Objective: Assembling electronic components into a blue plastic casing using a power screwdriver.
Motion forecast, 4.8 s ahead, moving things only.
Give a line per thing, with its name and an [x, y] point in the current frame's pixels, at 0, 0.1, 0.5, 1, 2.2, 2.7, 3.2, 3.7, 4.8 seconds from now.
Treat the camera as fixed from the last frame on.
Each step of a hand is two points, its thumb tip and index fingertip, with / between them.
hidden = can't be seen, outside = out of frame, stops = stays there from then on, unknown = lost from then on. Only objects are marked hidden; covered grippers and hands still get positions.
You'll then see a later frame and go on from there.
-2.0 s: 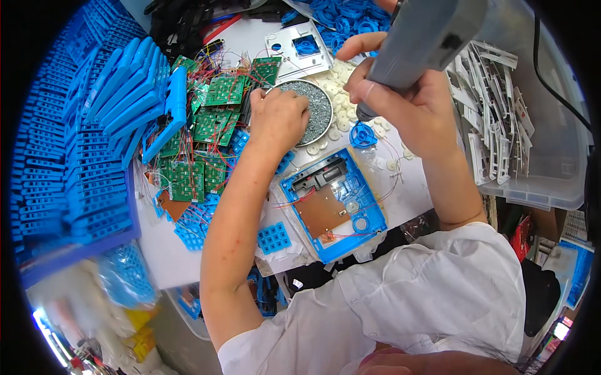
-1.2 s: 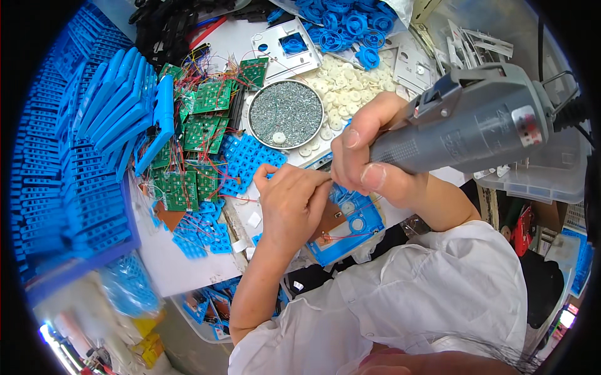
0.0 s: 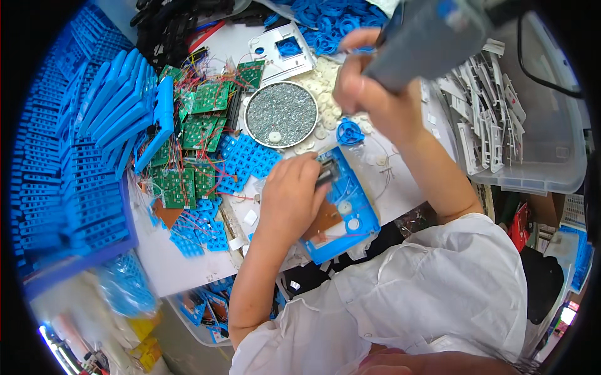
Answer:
gray power screwdriver: [427, 42] [407, 26] [437, 27] stops
assembled blue casing with board and black latch: [333, 206] [338, 210] [195, 321] [229, 320] hidden hidden hidden hidden hidden
round blue plastic knob: [349, 133] [349, 133] [355, 133] [346, 175] [340, 202] stops
white printed faceplate: hidden hidden hidden hidden hidden [446, 49] [431, 113] [413, 177] [276, 223]
blue plastic casing frame: hidden hidden hidden hidden hidden hidden [97, 90] [159, 153] [265, 202]
left hand: [325, 189]/[317, 170] [310, 210]/[304, 187] [183, 322]/[179, 316] [223, 324]/[227, 332] [349, 243]/[351, 216] [168, 149]/[151, 135] [77, 104]/[82, 115] [139, 210]/[129, 189] [268, 258]/[244, 230]
right hand: [340, 88]/[336, 50] [366, 58]/[371, 19] [368, 134]/[367, 124] [358, 166]/[352, 159] [437, 97]/[441, 79] [472, 73]/[471, 67] [450, 95]/[437, 79] [435, 156]/[421, 133] [317, 224]/[316, 185]

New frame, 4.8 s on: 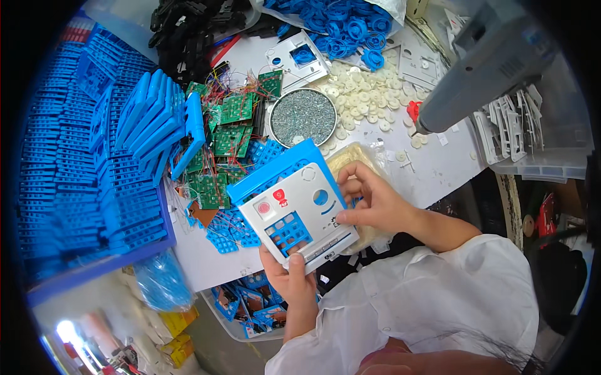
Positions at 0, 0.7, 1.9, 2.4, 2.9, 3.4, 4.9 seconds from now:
white printed faceplate: [300, 220] [291, 231] [290, 244] [292, 251] [298, 255] [309, 263] [346, 205]
blue plastic casing frame: [289, 202] [284, 214] [284, 228] [287, 237] [292, 241] [305, 248] [346, 203]
left hand: [293, 252]/[272, 228] [283, 265]/[268, 245] [254, 269]/[259, 247] [261, 283]/[255, 256] [265, 292]/[261, 259] [280, 293]/[276, 268] [319, 220]/[299, 197]
right hand: [337, 220]/[336, 183] [329, 230]/[332, 202] [331, 238]/[325, 206] [333, 245]/[325, 216] [338, 246]/[327, 218] [335, 254]/[314, 226] [376, 210]/[367, 169]

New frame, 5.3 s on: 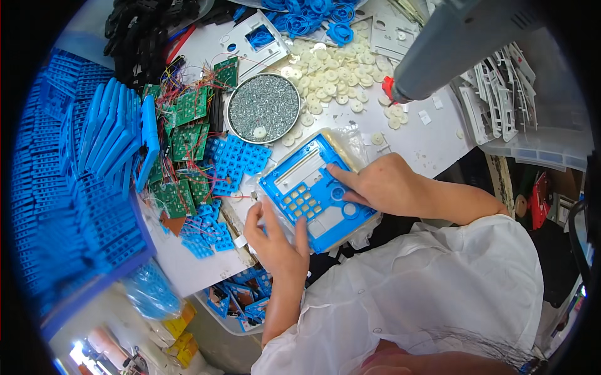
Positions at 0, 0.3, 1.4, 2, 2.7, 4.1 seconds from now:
left hand: [303, 219]/[280, 196] [331, 234]/[327, 206] [325, 223]/[323, 208] [324, 221]/[323, 207] unknown
right hand: [350, 199]/[336, 167] [352, 174]/[343, 151] [355, 201]/[348, 198] [353, 199]/[342, 197] [350, 201]/[340, 194] [383, 138]/[392, 102]

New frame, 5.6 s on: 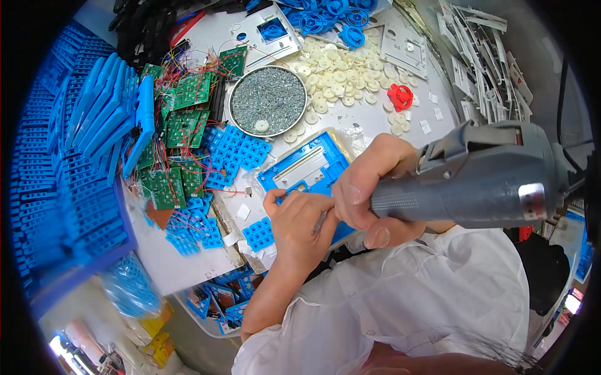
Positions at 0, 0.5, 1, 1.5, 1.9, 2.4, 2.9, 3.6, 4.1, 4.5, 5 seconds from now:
gray power screwdriver: [465, 178] [430, 187] [435, 144] [462, 11] stops
blue rubber keypad: [183, 241] [183, 241] [183, 241] [183, 241] [188, 243] [210, 264] [240, 246] [291, 214] [291, 204] [295, 204] [291, 225]
left hand: [336, 209]/[331, 206] [339, 217]/[333, 205] [328, 216]/[322, 197] [169, 233]/[160, 234] [198, 245]/[183, 249] [221, 256]/[214, 267] [297, 251]/[293, 243] [302, 241]/[302, 226] [299, 245]/[298, 223] [292, 236]/[290, 218] [239, 221]/[223, 205]
right hand: [356, 247]/[345, 188] [338, 218]/[345, 195] [372, 198]/[348, 132] [447, 119]/[489, 77] [381, 154]/[377, 128] [294, 223]/[270, 192] [295, 223]/[267, 217] [313, 217]/[286, 200] [339, 256]/[302, 211] [336, 258]/[300, 210] [336, 248]/[306, 208]

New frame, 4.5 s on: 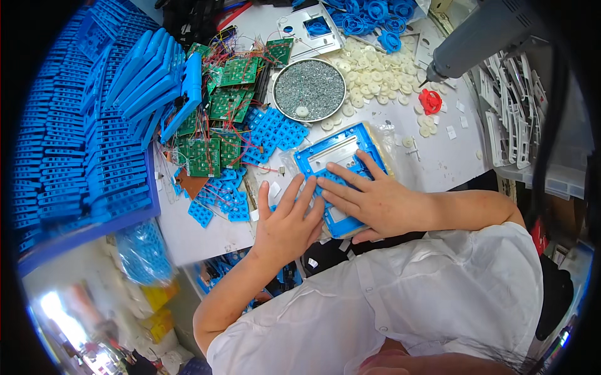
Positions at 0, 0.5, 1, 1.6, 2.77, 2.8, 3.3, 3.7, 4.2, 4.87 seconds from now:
blue rubber keypad: [327, 184] [324, 197] [324, 197] [324, 197] [324, 197] [324, 197] [324, 197] [324, 197] [325, 188] [327, 186]
brown and green circuit board with wires: [203, 157] [203, 157] [198, 163] [252, 212] [303, 242] [317, 238] [276, 225] [290, 225] [258, 213] [251, 209]
left hand: [317, 219]/[317, 202] [269, 197]/[256, 180] [219, 183]/[182, 176] [217, 243]/[277, 198] [301, 233]/[302, 230] [301, 233]/[302, 231] [253, 235]/[256, 226] [268, 229]/[282, 218] [253, 227]/[263, 211] [248, 223]/[249, 197]
right hand: [356, 245]/[328, 195] [358, 234]/[335, 191] [360, 200]/[347, 175] [291, 199]/[280, 181] [286, 174]/[313, 172] [281, 173]/[312, 170] [287, 204]/[288, 209] [252, 178]/[261, 172] [327, 201]/[315, 194] [308, 216]/[303, 208]

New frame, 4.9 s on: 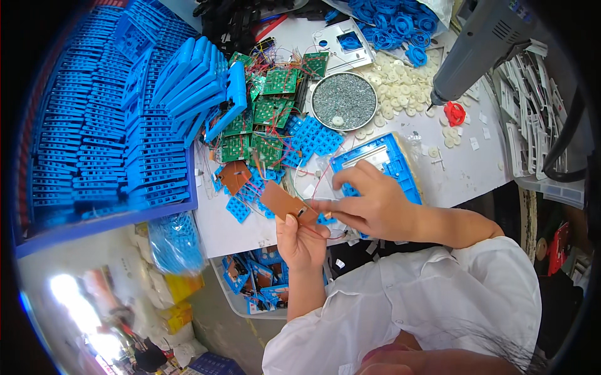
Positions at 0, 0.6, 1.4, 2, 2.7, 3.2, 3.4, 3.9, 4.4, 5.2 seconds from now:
gray power screwdriver: [479, 45] [479, 45] [479, 45] [479, 45] [479, 45] [479, 45] [479, 45] [479, 45] [473, 35] [422, 51]
brown and green circuit board with wires: [289, 204] [291, 210] [386, 245] [367, 194] [365, 192] [363, 189] stops
left hand: [285, 218]/[287, 194] [296, 220]/[297, 201] [382, 253]/[390, 242] [369, 255]/[374, 228] [362, 262]/[355, 227] [373, 239]/[365, 208] [377, 239]/[367, 208] [375, 237]/[369, 208] [364, 150]/[360, 145] [345, 83]/[336, 87]
right hand: [340, 215]/[336, 206] [358, 197]/[352, 195] [401, 252]/[393, 238] [366, 189]/[372, 181] [362, 186]/[365, 174] [386, 199]/[375, 180] [395, 209]/[387, 198] [394, 208]/[382, 196] [442, 48]/[473, 10] [378, 78]/[374, 32]

